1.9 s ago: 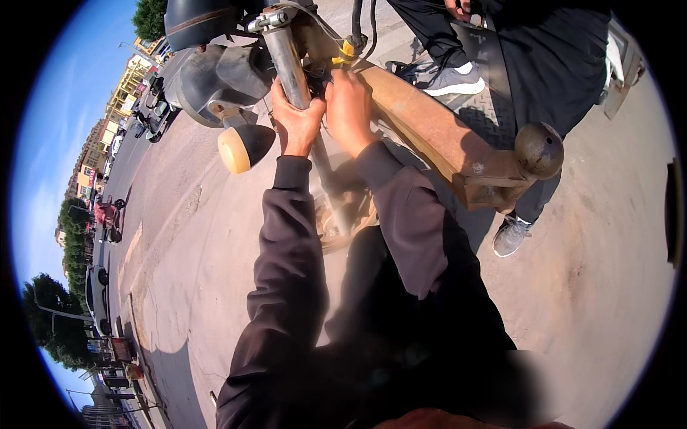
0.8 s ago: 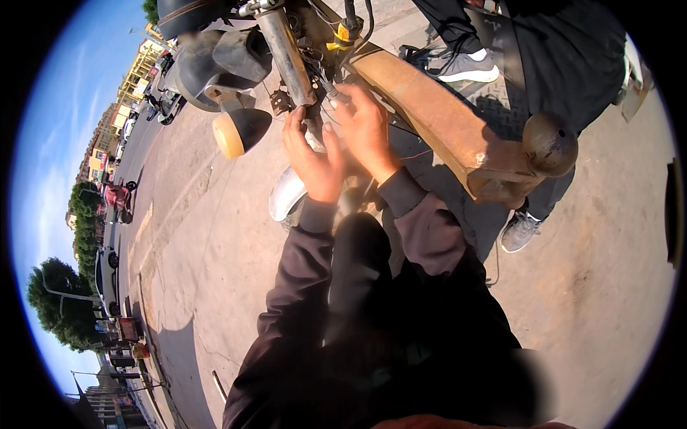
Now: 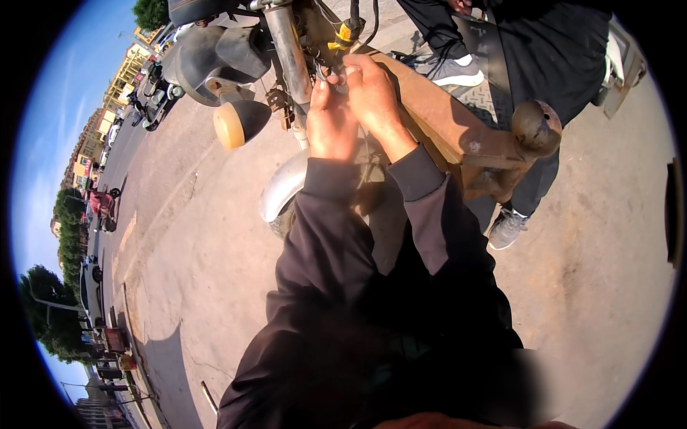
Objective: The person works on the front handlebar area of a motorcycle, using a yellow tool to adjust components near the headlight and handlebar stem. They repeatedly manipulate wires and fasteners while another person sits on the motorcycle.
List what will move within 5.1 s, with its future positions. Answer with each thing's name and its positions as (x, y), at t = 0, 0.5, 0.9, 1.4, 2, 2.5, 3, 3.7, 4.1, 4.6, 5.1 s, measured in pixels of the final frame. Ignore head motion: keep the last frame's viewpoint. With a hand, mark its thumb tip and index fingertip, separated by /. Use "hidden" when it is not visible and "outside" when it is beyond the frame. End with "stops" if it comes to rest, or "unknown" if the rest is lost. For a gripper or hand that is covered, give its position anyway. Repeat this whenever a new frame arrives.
thin wire lead with white connector: (325, 73) (331, 78) (334, 69) (339, 58) hidden hidden hidden hidden hidden hidden hidden
left hand: (321, 83)/(329, 77) (322, 85)/(332, 72) (332, 80)/(336, 67) (342, 72)/(345, 67) (368, 79)/(367, 74) (347, 98)/(341, 83) (216, 104)/(199, 97) (243, 65)/(249, 46) (242, 64)/(245, 43) (262, 41)/(260, 30) (282, 56)/(307, 36)
right hand: (353, 67)/(350, 58) (343, 69)/(348, 59) (332, 75)/(340, 74) (347, 57)/(352, 61) (334, 44)/(335, 38) (353, 42)/(360, 40) (332, 29)/(338, 26) (338, 32)/(342, 35) (328, 21)/(329, 19) (332, 27)/(325, 20) (345, 36)/(346, 34)

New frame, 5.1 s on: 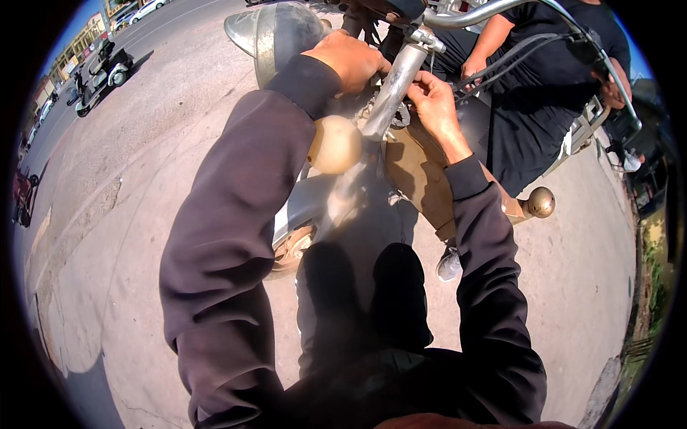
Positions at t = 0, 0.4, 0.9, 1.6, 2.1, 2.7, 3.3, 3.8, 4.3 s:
yellow-taped wiring harness with white plug: hidden (432, 90) (432, 90) (480, 89) (472, 109) (464, 110) (488, 105) (474, 88) (463, 76)
thin wire lead with white connector: hidden (376, 72) (359, 25) (348, 68) (355, 57) (356, 69) (357, 76) (357, 76) (344, 30)
left hand: (352, 80)/(381, 73) (351, 79)/(356, 75) (349, 8)/(349, 17) (338, 85)/(343, 72) (347, 85)/(348, 73) (352, 83)/(355, 67) (465, 153)/(464, 129) (440, 165)/(447, 146) (346, 70)/(338, 49)
right hand: (407, 88)/(405, 85) (413, 104)/(415, 95) (435, 126)/(438, 118) (466, 79)/(468, 78) (456, 95)/(445, 100) (454, 128)/(444, 110) (484, 119)/(474, 110) (474, 103)/(469, 90) (458, 88)/(455, 81)

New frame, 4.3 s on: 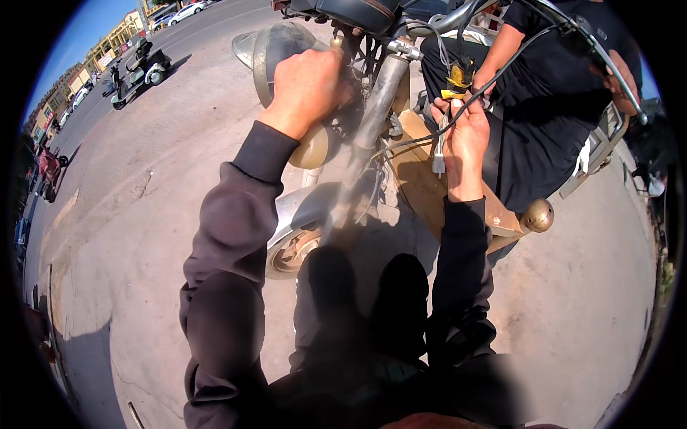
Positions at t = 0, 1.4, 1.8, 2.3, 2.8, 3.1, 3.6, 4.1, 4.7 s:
yellow-taped wiring harness with white plug: (456, 84) (461, 104) (460, 108) (454, 110) (430, 107) (430, 107) (430, 107) (430, 107) (424, 109)
thin wire lead with white connector: (339, 45) (375, 85) (359, 83) (361, 88) (354, 90) (363, 89) (350, 90) (359, 85) (356, 67)
left hand: (341, 82)/(334, 63) (367, 85)/(369, 91) (359, 72)/(355, 76) (359, 95)/(344, 92) (346, 102)/(337, 102) (351, 105)/(356, 105) (350, 55)/(342, 57) (362, 57)/(363, 62) (352, 58)/(364, 55)
right hand: (453, 97)/(452, 91) (462, 123)/(460, 113) (460, 125)/(459, 115) (454, 129)/(453, 118) (445, 145)/(456, 130) (363, 96)/(371, 86) (352, 110)/(357, 105) (360, 112)/(360, 107) (433, 93)/(433, 94)

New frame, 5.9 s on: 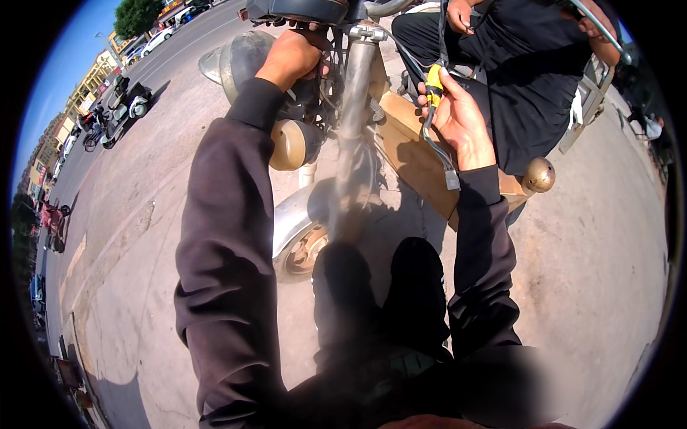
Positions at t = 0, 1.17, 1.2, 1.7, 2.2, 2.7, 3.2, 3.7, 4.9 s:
yellow-taped wiring harness with white plug: (434, 86) (420, 92) (419, 92) (417, 91) (407, 81) (413, 76) stops
left hand: (314, 51)/(330, 48) (317, 49)/(328, 48) (317, 50)/(328, 49) (328, 47)/(322, 60) (324, 57)/(321, 58) (323, 59)/(313, 65) (329, 60)/(317, 69) (328, 60)/(317, 69) (322, 62)/(316, 68)
right hand: (444, 71)/(427, 74) (432, 78)/(416, 79) (431, 78)/(415, 80) (428, 75)/(413, 81) (419, 65)/(399, 70) (425, 64)/(402, 68) (403, 84)/(399, 72) (403, 90)/(428, 81) (437, 92)/(425, 91)

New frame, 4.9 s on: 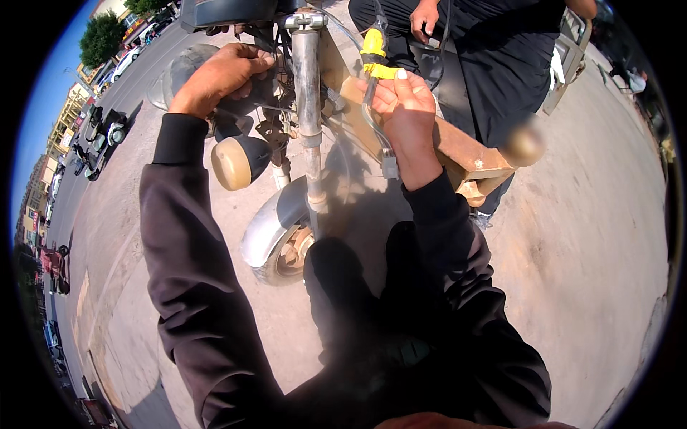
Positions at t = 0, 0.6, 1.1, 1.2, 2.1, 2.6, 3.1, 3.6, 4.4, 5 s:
yellow-taped wiring harness with white plug: (374, 56) (379, 56) (351, 64) stops
thin wire lead with white connector: (275, 60) (275, 53) (283, 55) (280, 53) (291, 49) (276, 63) (236, 53) (234, 53) (288, 59) (291, 56)
left hand: (274, 59)/(270, 67) (268, 55)/(281, 56) (277, 52)/(288, 49) (275, 51)/(283, 52) (276, 81)/(278, 54) (240, 64)/(253, 54) (208, 64)/(221, 51) (207, 68)/(217, 58) (261, 74)/(266, 70) (286, 69)/(283, 62)
right hand: (402, 70)/(389, 70) (399, 63)/(387, 65) (289, 71)/(301, 53) (287, 60)/(298, 48) (304, 38)/(308, 38) (300, 40)/(305, 37) (308, 41)/(311, 37) (317, 39)/(319, 34) (305, 44)/(306, 41) (308, 41)/(310, 37)

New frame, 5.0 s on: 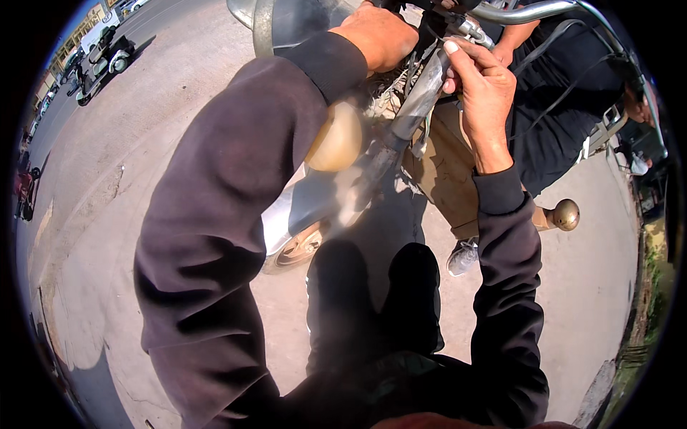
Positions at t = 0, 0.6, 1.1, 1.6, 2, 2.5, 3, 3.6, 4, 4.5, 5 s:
thin wire lead with white connector: (408, 45) (409, 43) (398, 45) (386, 48) (382, 46) (377, 43) (388, 39) (392, 54) (382, 54) hidden hidden
left hand: (386, 53)/(384, 44) (385, 53)/(387, 43) (390, 49)/(378, 41) (380, 44)/(377, 26) (384, 48)/(376, 42) (375, 40)/(369, 25) (379, 37)/(373, 25) (381, 54)/(381, 38) (377, 54)/(370, 38) (361, 49)/(347, 37) (340, 24)/(334, 18)
right hand: (450, 45)/(446, 40) (450, 47)/(445, 42) (446, 45)/(441, 43) (444, 43)/(438, 46) (453, 56)/(449, 46) (404, 164)/(405, 150) (401, 133)/(406, 127) (421, 172)/(420, 170) (426, 169)/(422, 167) (395, 224)/(393, 216) (404, 139)/(394, 141)

